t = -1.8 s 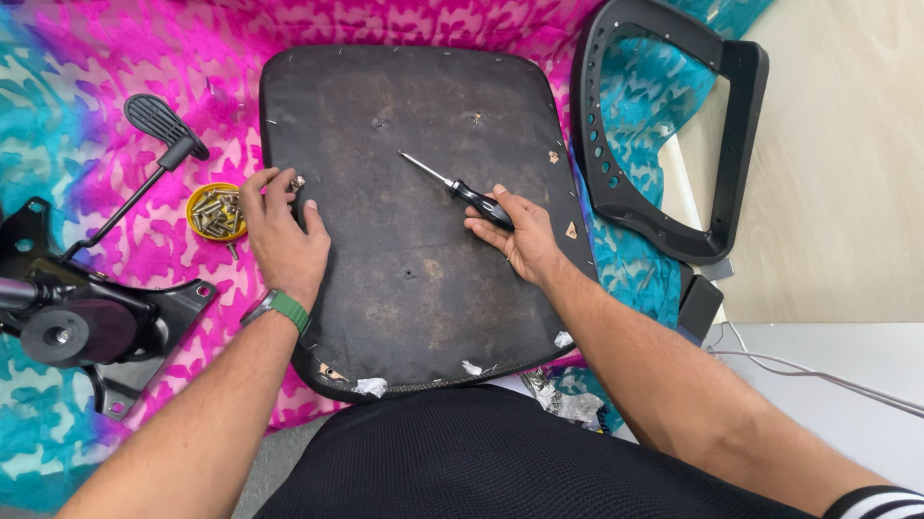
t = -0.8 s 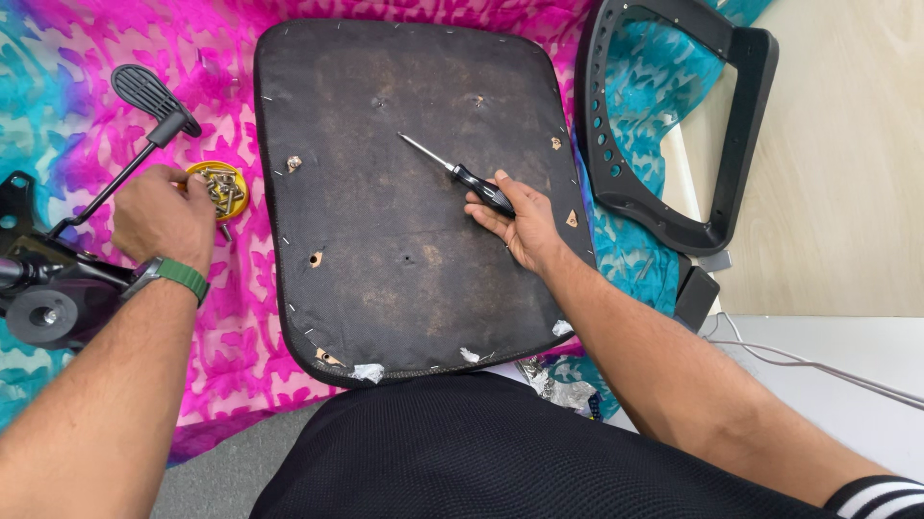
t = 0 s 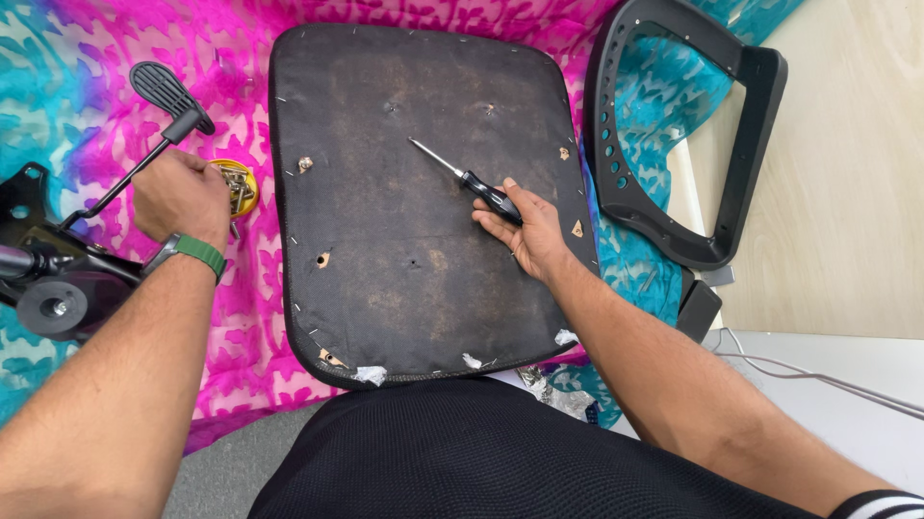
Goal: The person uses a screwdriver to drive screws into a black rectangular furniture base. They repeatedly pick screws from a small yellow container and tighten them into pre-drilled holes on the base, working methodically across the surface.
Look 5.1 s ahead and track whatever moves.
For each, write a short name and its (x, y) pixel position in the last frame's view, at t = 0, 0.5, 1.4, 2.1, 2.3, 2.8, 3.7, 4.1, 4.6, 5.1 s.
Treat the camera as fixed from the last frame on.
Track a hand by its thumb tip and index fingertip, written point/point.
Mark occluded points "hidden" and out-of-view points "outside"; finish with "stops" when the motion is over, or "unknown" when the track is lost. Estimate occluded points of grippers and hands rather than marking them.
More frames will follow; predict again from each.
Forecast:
black-handled screwdriver: (471, 180) (470, 181) (422, 134) (286, 107) (283, 108) (286, 107) (290, 107) (296, 109) (292, 104) (283, 90)
left hand: (208, 169)/(200, 166) (354, 180)/(334, 156) (333, 168)/(317, 138) (305, 164)/(296, 157) stops
right hand: (511, 180)/(490, 193) (511, 181)/(491, 193) (424, 137)/(437, 112) (285, 95)/(287, 39) (279, 96)/(281, 42) (283, 86)/(287, 32) (275, 112)/(269, 54) (278, 104)/(272, 44) (278, 110)/(272, 52) (265, 96)/(255, 42)

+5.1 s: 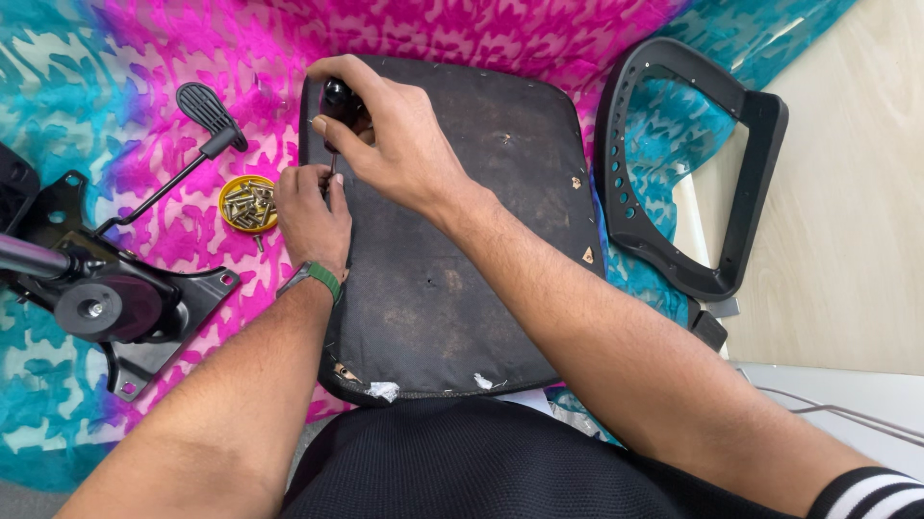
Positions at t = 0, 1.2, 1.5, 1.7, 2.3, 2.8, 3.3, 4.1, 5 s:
black-handled screwdriver: (335, 115) (327, 115) (327, 115) (328, 113) (329, 121) (325, 136) (323, 134) (333, 121) (328, 113)
right hand: (318, 120)/(315, 72) (309, 122)/(303, 72) (307, 121)/(303, 71) (313, 119)/(298, 61) (313, 126)/(293, 74) (310, 131)/(283, 69) (300, 119)/(285, 61) (303, 112)/(303, 71) (312, 120)/(297, 76)

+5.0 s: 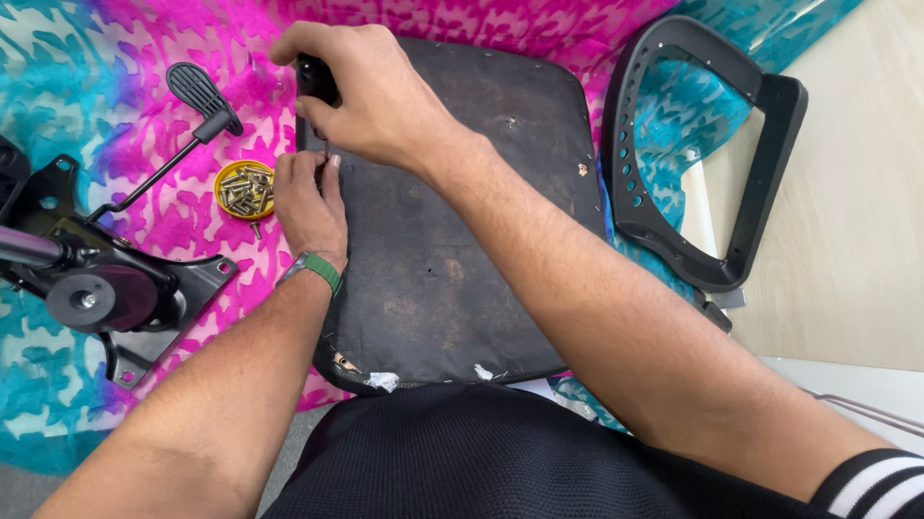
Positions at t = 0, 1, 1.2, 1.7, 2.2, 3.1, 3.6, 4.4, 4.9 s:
black-handled screwdriver: (316, 92) (320, 127) (318, 122) (334, 133) (329, 134) (329, 139) (330, 133) (313, 131) (302, 129)
left hand: (332, 160)/(323, 163) (330, 157)/(324, 151) (330, 158)/(323, 154) (334, 158)/(326, 154) (333, 159)/(324, 158) (331, 173)/(326, 162) (333, 159)/(326, 149) (339, 177)/(323, 161) (329, 174)/(318, 156)
right hand: (300, 99)/(282, 52) (287, 98)/(333, 96) (307, 113)/(299, 82) (297, 91)/(335, 78) (301, 106)/(329, 94) (306, 120)/(343, 108) (311, 113)/(344, 106) (289, 140)/(318, 125) (307, 126)/(296, 105)

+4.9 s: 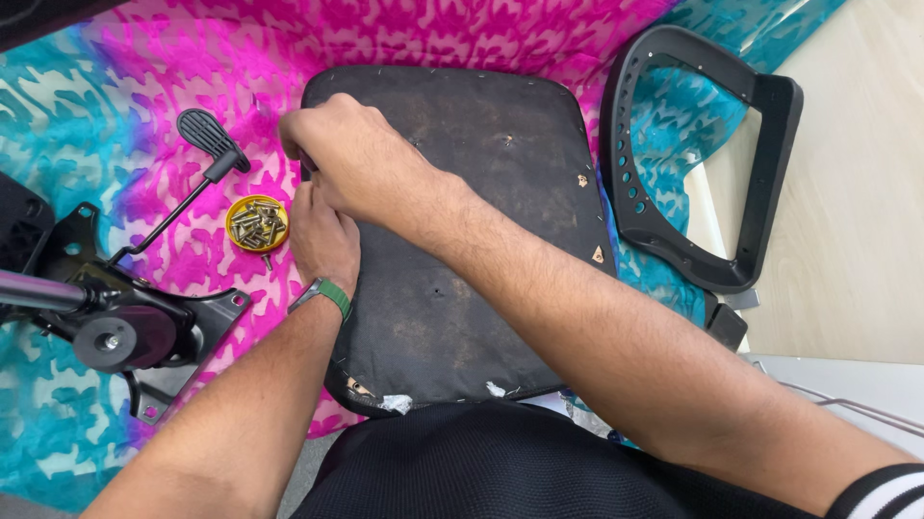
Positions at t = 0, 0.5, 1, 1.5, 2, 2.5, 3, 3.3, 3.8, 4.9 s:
black-handled screwdriver: (310, 166) (316, 153) (341, 135) (323, 137) (319, 147) (331, 157) (336, 151) (345, 170) hidden (339, 138)
left hand: (338, 204)/(327, 188) (341, 197)/(332, 187) (341, 184)/(336, 177) (341, 184)/(335, 181) (341, 189)/(332, 190) (347, 195)/(336, 192) (347, 192)/(337, 188) (349, 194)/(340, 177) (352, 197)/(339, 180) (347, 189)/(337, 176)
right hand: (315, 162)/(305, 144) (312, 152)/(303, 126) (324, 126)/(326, 97) (315, 131)/(299, 107) (310, 147)/(305, 120) (324, 155)/(319, 147) (326, 171)/(317, 146) (327, 113)/(352, 129) (317, 135)/(351, 154) (345, 130)/(328, 118)

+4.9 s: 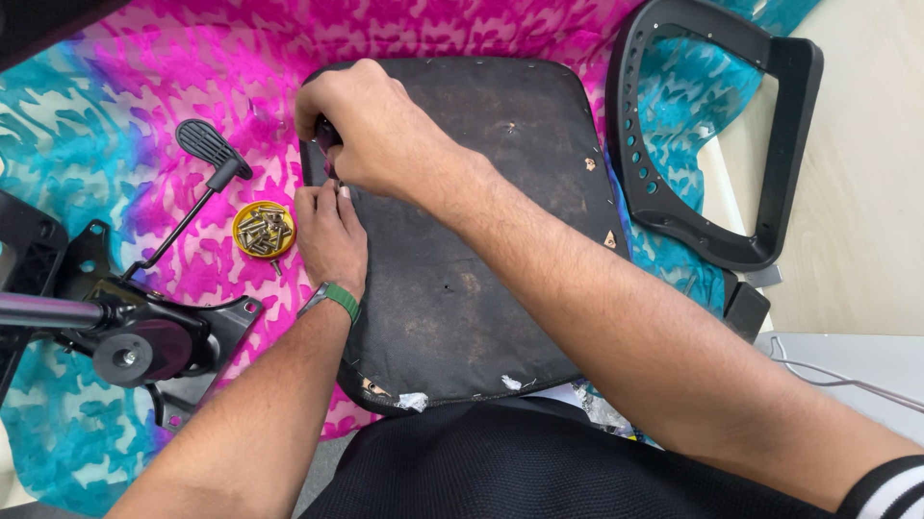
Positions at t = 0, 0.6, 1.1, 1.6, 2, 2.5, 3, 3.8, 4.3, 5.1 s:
black-handled screwdriver: (328, 144) (339, 174) (335, 174) (319, 160) (329, 163) hidden hidden (337, 141) (320, 160) hidden
right hand: (333, 136)/(314, 125) (312, 138)/(337, 130) (310, 138)/(337, 129) (315, 155)/(314, 138) (313, 163)/(309, 136) (320, 167)/(324, 145) (319, 139)/(316, 99) (331, 161)/(334, 126) (322, 155)/(311, 130) (314, 157)/(332, 141)

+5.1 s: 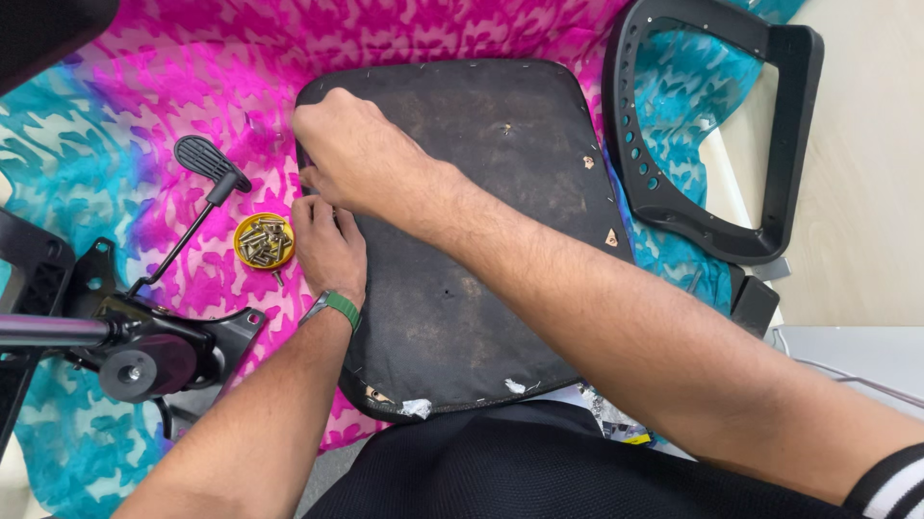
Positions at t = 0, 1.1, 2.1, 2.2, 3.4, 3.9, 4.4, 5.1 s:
left hand: (342, 206)/(334, 202) (352, 216)/(320, 197) (362, 213)/(319, 197) (364, 219)/(327, 201) (343, 229)/(314, 208) (341, 223)/(321, 219) (349, 227)/(311, 210) (342, 226)/(318, 221)
right hand: (304, 165)/(321, 149) (317, 197)/(311, 179) (312, 175)/(300, 141) (315, 183)/(309, 153) (335, 184)/(327, 161) (335, 185)/(319, 153) (330, 192)/(313, 152) (331, 201)/(323, 151)

